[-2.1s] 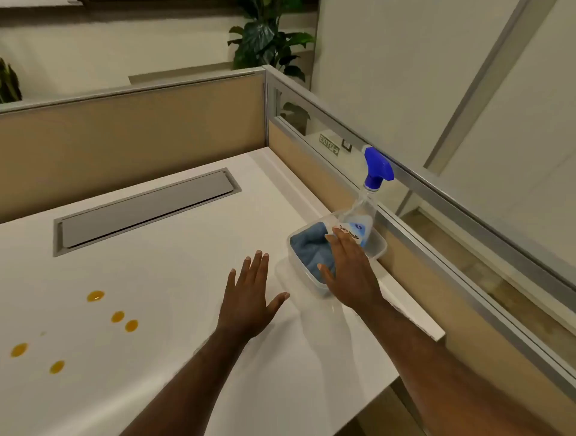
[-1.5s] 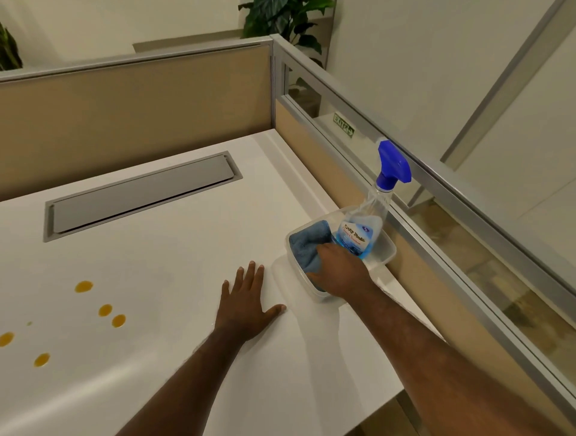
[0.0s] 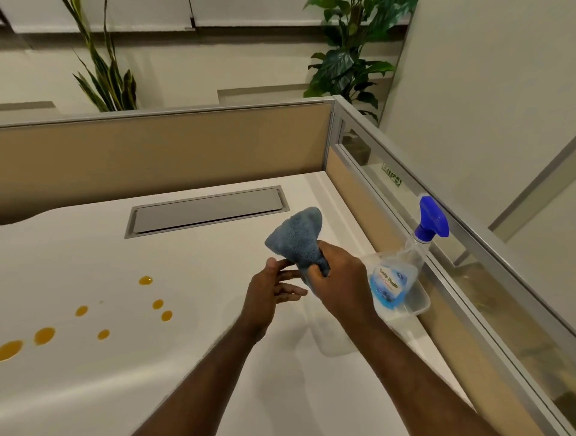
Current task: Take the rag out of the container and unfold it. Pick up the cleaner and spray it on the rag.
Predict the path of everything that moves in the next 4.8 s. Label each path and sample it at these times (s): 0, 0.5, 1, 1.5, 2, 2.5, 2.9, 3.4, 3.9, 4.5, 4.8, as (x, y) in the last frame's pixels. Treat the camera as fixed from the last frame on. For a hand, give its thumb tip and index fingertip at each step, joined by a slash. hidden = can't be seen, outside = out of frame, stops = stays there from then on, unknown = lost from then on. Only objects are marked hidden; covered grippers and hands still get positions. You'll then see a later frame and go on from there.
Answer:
blue rag: (299, 241) (270, 262) (252, 264) (240, 261) (256, 255) (267, 249) (255, 241) (211, 219) (195, 229) stops
spray bottle of blue cleaner: (408, 261) (408, 261) (408, 261) (408, 261) (410, 258) (416, 253) (404, 242) (277, 298) (253, 311) (262, 315) (263, 321)
left hand: (269, 257)/(295, 261) (243, 258)/(253, 249) (214, 249)/(224, 242) (213, 242)/(223, 235) (229, 235)/(239, 228) (242, 231)/(251, 224) (227, 216)/(236, 209) (176, 195)/(191, 189) (159, 205)/(172, 196) (162, 213)/(178, 204) (159, 209)/(175, 202)
right hand: (306, 263)/(312, 250) (293, 288)/(285, 264) (336, 286)/(336, 273) (409, 240)/(453, 229) (405, 229)/(433, 220) (410, 226)/(423, 221) (397, 186)/(425, 181) (252, 247)/(249, 247) (218, 259)/(225, 267) (226, 267)/(231, 270) (227, 274)/(231, 277)

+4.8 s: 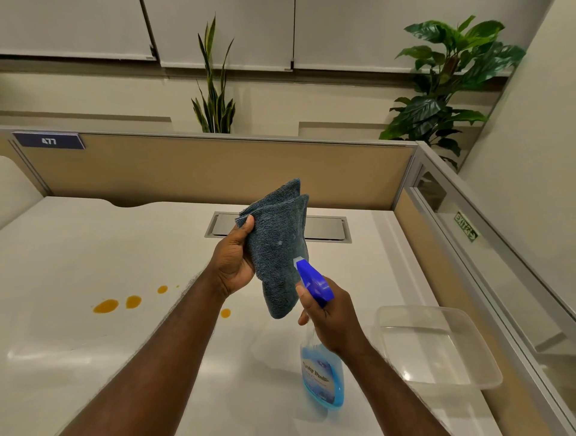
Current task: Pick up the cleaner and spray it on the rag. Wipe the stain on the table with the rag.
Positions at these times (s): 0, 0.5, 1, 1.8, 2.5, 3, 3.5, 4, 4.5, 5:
blue rag: (277, 245) (269, 246) (258, 261) (228, 409) (251, 373) (231, 332) (155, 363) (125, 395) (99, 377) (49, 363)
spray bottle of blue cleaner: (320, 342) (323, 327) (327, 319) (313, 343) stops
left hand: (252, 219)/(266, 216) (240, 222)/(255, 216) (228, 240)/(246, 236) (208, 351)/(237, 358) (114, 398)/(110, 365) (45, 413)/(33, 366) (40, 424)/(34, 374) (29, 420)/(32, 376) outside outside
right hand: (297, 288)/(301, 292) (319, 278)/(320, 275) (323, 279)/(331, 274) (301, 373)/(259, 370) (263, 349)/(264, 357) (217, 316)/(231, 317) (117, 410)/(138, 359) (96, 435)/(100, 392) (74, 398)/(81, 360) (15, 384)/(25, 347)

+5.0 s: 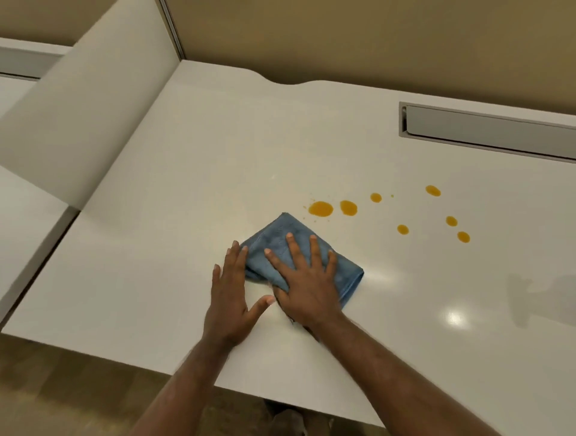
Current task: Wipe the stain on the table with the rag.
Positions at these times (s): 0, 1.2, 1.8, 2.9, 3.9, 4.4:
blue rag: (299, 263) (292, 169) (390, 180) (453, 207) (413, 198) (350, 255)
left hand: (272, 289)/(244, 246) (268, 235)/(246, 201) (271, 237)/(252, 206) (337, 269)/(313, 228) (338, 269)/(311, 221) (323, 264)/(298, 224)
right hand: (271, 277)/(270, 243) (270, 171)/(279, 149) (372, 179)/(378, 161) (430, 195)/(445, 177) (389, 192)/(397, 172) (334, 277)/(333, 245)

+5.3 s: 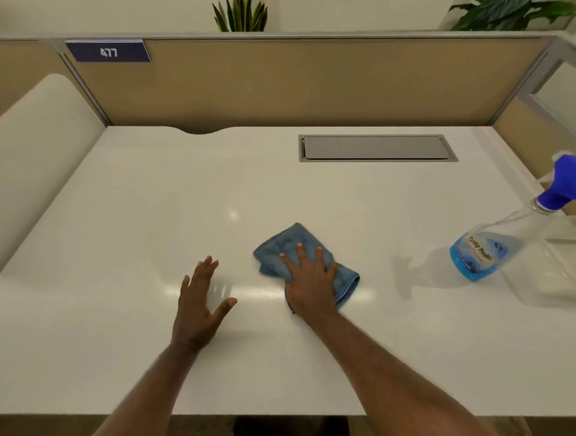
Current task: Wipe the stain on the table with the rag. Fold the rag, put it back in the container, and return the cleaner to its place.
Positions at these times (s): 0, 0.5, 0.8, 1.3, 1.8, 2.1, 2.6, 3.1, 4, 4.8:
blue rag: (304, 265) (316, 271) (350, 289) (445, 385) outside outside outside outside (568, 254) (571, 244)
left hand: (233, 295)/(216, 261) (259, 286)/(251, 262) (316, 279)/(318, 265) (365, 321)/(392, 315) (516, 337)/(545, 338) outside outside outside/(569, 249) (570, 342)/(519, 278) (570, 341)/(517, 278)
right hand: (290, 278)/(285, 253) (322, 252)/(302, 247) (364, 257)/(341, 251) (468, 329)/(453, 320) outside outside outside outside (568, 249)/outside (562, 270)/(548, 237)

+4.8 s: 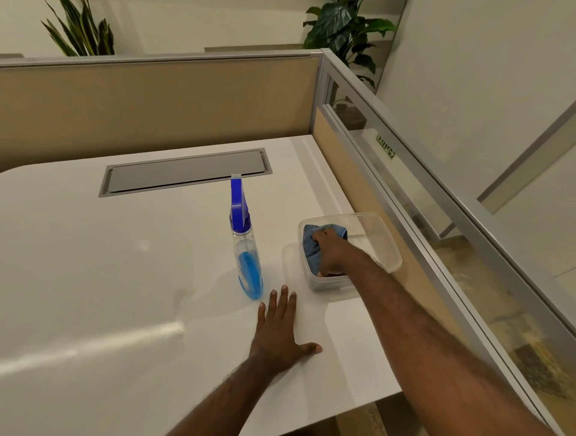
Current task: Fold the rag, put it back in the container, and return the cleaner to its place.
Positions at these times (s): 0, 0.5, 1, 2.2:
blue rag: (321, 248) (336, 252) stops
spray bottle of blue cleaner: (245, 245) (245, 245) (286, 199) (390, 223)
right hand: (322, 273)/(318, 241) (218, 269)/(259, 235) (269, 218)/(296, 201) (371, 242)/(395, 228)

